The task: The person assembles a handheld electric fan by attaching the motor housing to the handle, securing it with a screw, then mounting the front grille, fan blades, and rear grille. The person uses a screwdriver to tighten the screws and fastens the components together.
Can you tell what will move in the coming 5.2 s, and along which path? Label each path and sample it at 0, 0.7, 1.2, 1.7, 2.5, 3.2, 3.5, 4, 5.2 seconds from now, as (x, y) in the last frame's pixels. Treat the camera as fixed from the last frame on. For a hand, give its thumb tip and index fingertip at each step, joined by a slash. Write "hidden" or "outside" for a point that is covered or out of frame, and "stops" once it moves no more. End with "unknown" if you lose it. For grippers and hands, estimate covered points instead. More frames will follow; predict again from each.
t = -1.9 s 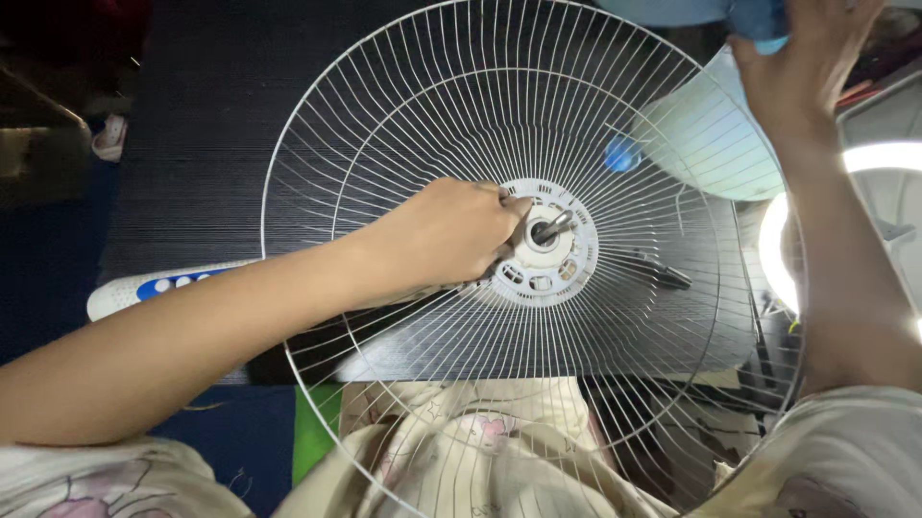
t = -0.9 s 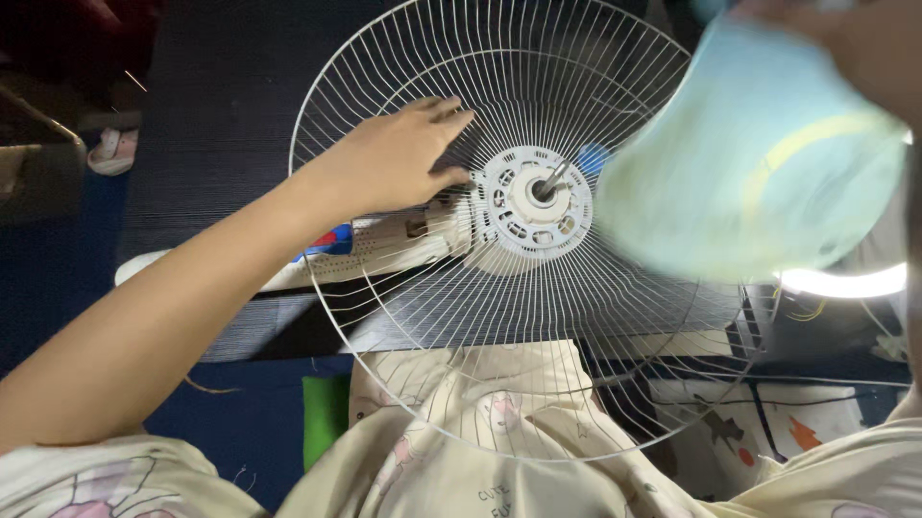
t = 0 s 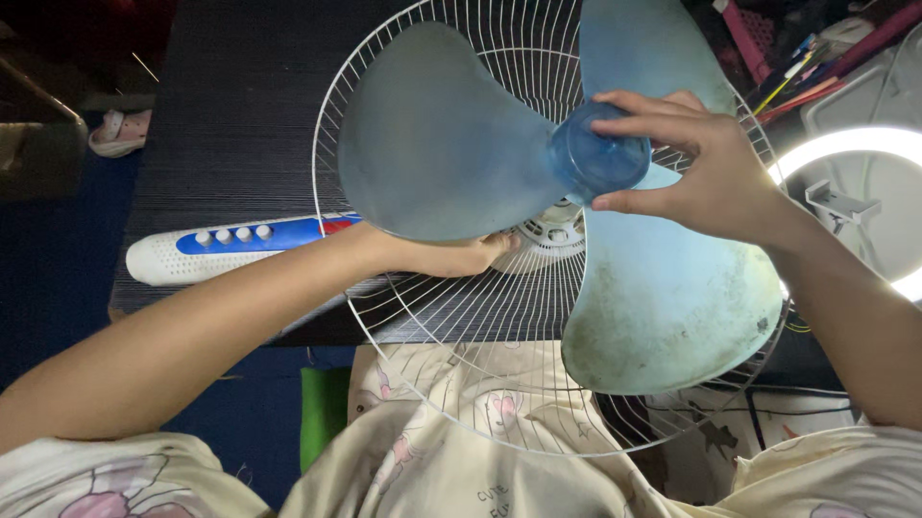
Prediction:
white fan body with wire grille: (511, 256) (509, 229) (400, 285) stops
blue three-blade fan propeller: (599, 150) (577, 169) (576, 180) (564, 180) (569, 182) (571, 181) (566, 179) (565, 183) (572, 189)
blue blade cap nut: hidden hidden hidden hidden (738, 94) (602, 162) (598, 157) (591, 158) (598, 167)
left hand: (512, 238)/(505, 233) (536, 289)/(515, 279) (582, 217)/(577, 139) (547, 214)/(608, 128) (561, 222)/(581, 114) (563, 223)/(571, 103) (562, 224)/(565, 120) (579, 225)/(575, 137) (570, 224)/(573, 113)
right hand: (605, 213)/(594, 134) (582, 228)/(588, 116) (768, 144)/(768, 138) (729, 170)/(733, 162) (719, 131)/(741, 69) (594, 192)/(582, 139) (588, 192)/(578, 141) (596, 194)/(601, 152) (626, 178)/(622, 123)

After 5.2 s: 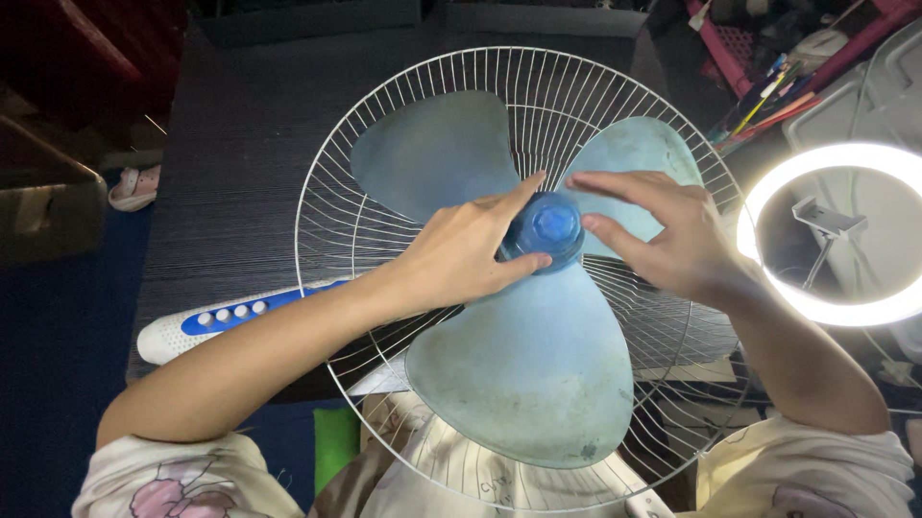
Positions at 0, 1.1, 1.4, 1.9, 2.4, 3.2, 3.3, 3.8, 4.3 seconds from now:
left hand: (544, 266)/(538, 169) (542, 265)/(539, 183) (541, 264)/(536, 173) (542, 267)/(542, 186) (539, 266)/(531, 189) (543, 278)/(520, 150) (541, 280)/(518, 142) stops
right hand: (588, 224)/(580, 176) (561, 254)/(533, 197) (549, 246)/(543, 168) (562, 248)/(545, 167) (558, 250)/(527, 168) (547, 237)/(529, 157) (553, 247)/(530, 177) (547, 229)/(547, 129) (585, 229)/(594, 141)

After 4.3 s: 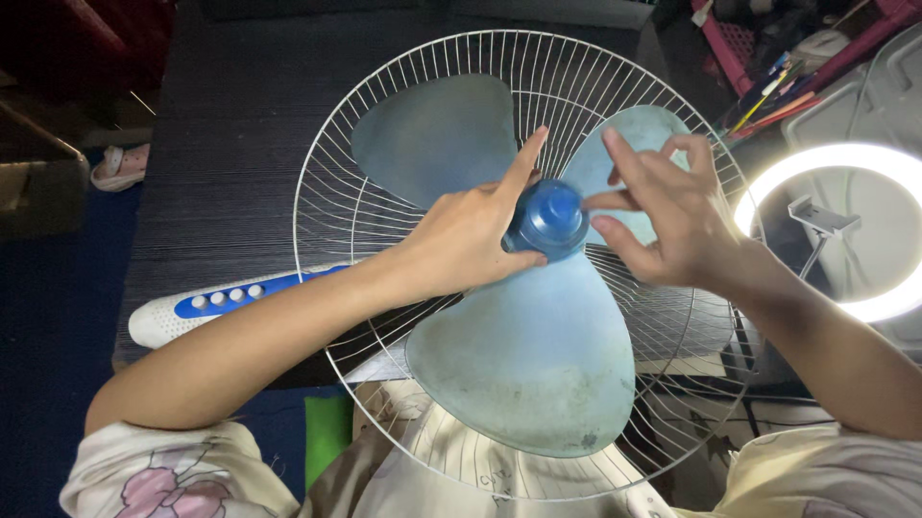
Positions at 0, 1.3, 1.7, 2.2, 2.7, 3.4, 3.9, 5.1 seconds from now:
white fan body with wire grille: (396, 317) (396, 317) (396, 317) (396, 317) (396, 317) (396, 317) (396, 317) (432, 267)
left hand: (540, 267)/(535, 123) (537, 269)/(526, 121) (538, 267)/(526, 124) (539, 266)/(531, 121) (542, 269)/(530, 120) (543, 269)/(529, 123) (524, 247)/(508, 109) (352, 311)/(329, 264)
right hand: (594, 220)/(609, 130) (582, 250)/(593, 166) (550, 224)/(560, 117) (552, 238)/(540, 211) (554, 237)/(535, 164) (558, 242)/(543, 206) (735, 194)/(773, 135) (622, 342)/(605, 319)

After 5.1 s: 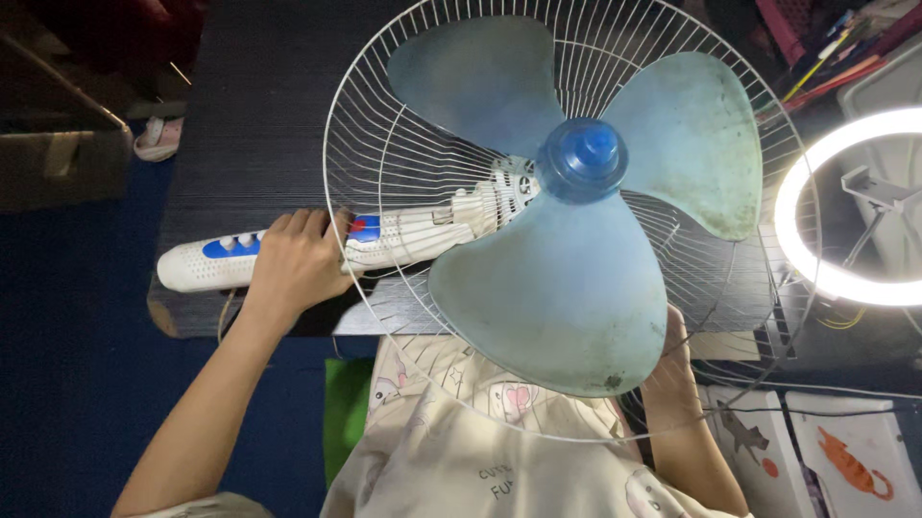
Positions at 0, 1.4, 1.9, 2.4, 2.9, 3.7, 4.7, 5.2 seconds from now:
white fan body with wire grille: (447, 219) (463, 154) (462, 151) (458, 141) stops
blue three-blade fan propeller: (581, 163) (527, 8) (495, 39) (507, 15) stops
blue blade cap nut: (595, 147) outside outside outside outside outside outside outside
black screwdriver: hidden (659, 66) (579, 162) (541, 145) (528, 141) (544, 136) (520, 140) (519, 148)
left hand: (364, 262)/(341, 212) (398, 237)/(361, 192) (420, 230)/(381, 183) (449, 148)/(465, 159) (454, 162)/(463, 165) (463, 172)/(451, 135) (466, 168)/(457, 145) (467, 167)/(457, 142)
right hand: (642, 304)/(625, 280) (715, 34)/(672, 53) (573, 158)/(567, 140) (537, 150)/(573, 118) (522, 148)/(554, 103) (546, 143)/(583, 112) (518, 148)/(535, 119) (508, 154)/(528, 126)

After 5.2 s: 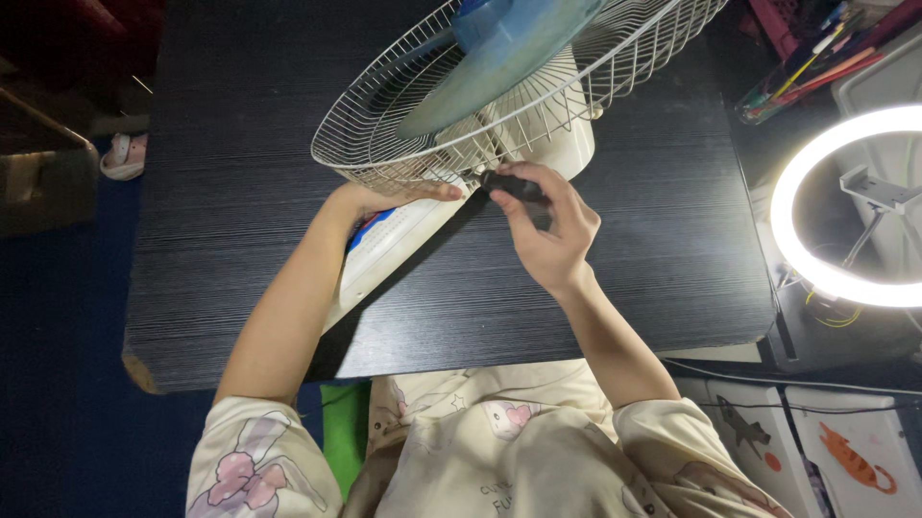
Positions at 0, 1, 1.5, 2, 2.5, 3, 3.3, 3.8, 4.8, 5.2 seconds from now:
black screwdriver: (510, 186) (496, 177) (496, 175) (497, 182) (514, 178) (484, 184) (510, 172) (501, 183) (518, 201) (509, 199)
right hand: (500, 190)/(518, 165) (518, 172)/(501, 146) (520, 167)/(516, 187) (485, 192)/(511, 171) (536, 188)/(526, 165) (494, 193)/(488, 211) (518, 176)/(543, 159) (509, 185)/(520, 168) (521, 209)/(556, 169) (511, 212)/(527, 190)

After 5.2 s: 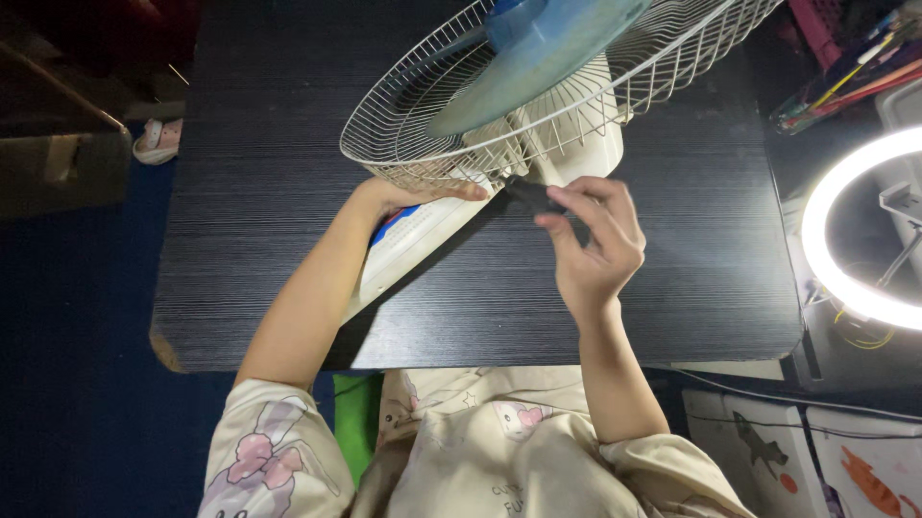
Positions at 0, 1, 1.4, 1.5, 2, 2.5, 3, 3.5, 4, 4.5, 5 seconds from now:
white fan body with wire grille: (475, 178) (476, 183) (480, 188) (480, 191) (484, 203) (493, 203) (489, 210) stops
blue three-blade fan propeller: (524, 46) (518, 21) (518, 20) (515, 24) (498, 35) (505, 44) (494, 49) (499, 48) stops
blue blade cap nut: (509, 9) outside outside outside outside (490, 16) (480, 21) (485, 19) stops
black screwdriver: (536, 194) (553, 183) (567, 195) (573, 203) (572, 191) (576, 206) (584, 199) (595, 192) (594, 198) (600, 193) (588, 193)
left hand: (483, 202)/(473, 171) (468, 178)/(475, 184) (447, 165)/(460, 153) (445, 163)/(459, 149) (450, 187)/(462, 167) (462, 185)/(475, 175) (459, 193)/(472, 187) (464, 195)/(476, 190) (468, 189)/(485, 188) (466, 198)/(479, 194) (468, 187)/(492, 185)
right hand: (537, 208)/(555, 186) (555, 196)/(565, 179) (565, 207)/(573, 192) (570, 211)/(580, 193) (566, 201)/(590, 180) (559, 203)/(595, 188) (589, 206)/(606, 181) (599, 205)/(618, 187) (591, 207)/(608, 192) (602, 212)/(619, 191) (585, 211)/(594, 201)

